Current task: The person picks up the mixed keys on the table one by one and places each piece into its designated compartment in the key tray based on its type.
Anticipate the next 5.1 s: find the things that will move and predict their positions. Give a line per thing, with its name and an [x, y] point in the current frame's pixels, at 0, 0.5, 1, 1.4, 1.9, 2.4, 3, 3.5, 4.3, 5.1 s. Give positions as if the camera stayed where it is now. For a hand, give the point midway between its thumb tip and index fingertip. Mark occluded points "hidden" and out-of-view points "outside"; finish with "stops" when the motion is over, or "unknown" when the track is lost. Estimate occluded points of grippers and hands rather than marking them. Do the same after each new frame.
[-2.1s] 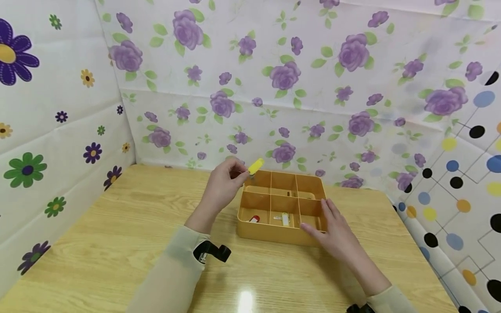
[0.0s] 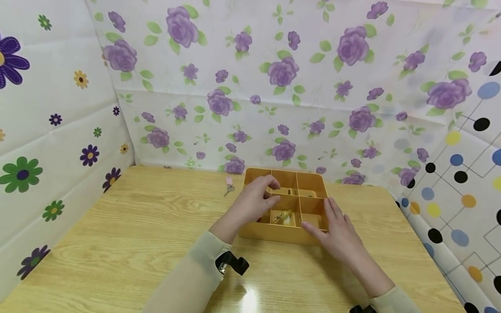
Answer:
left hand: [276, 193] [264, 180] [241, 173] [229, 178] [226, 178] [223, 181] [223, 184] [226, 184] stops

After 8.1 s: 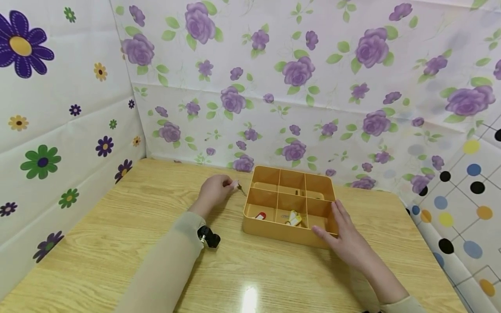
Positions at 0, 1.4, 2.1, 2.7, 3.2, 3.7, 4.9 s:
key with pale pink tag: [238, 186] [239, 173] [238, 171] [241, 165] [252, 165] [266, 166] [312, 187]
left hand: [232, 184] [237, 173] [237, 168] [241, 163] [251, 162] [265, 165] [309, 185]

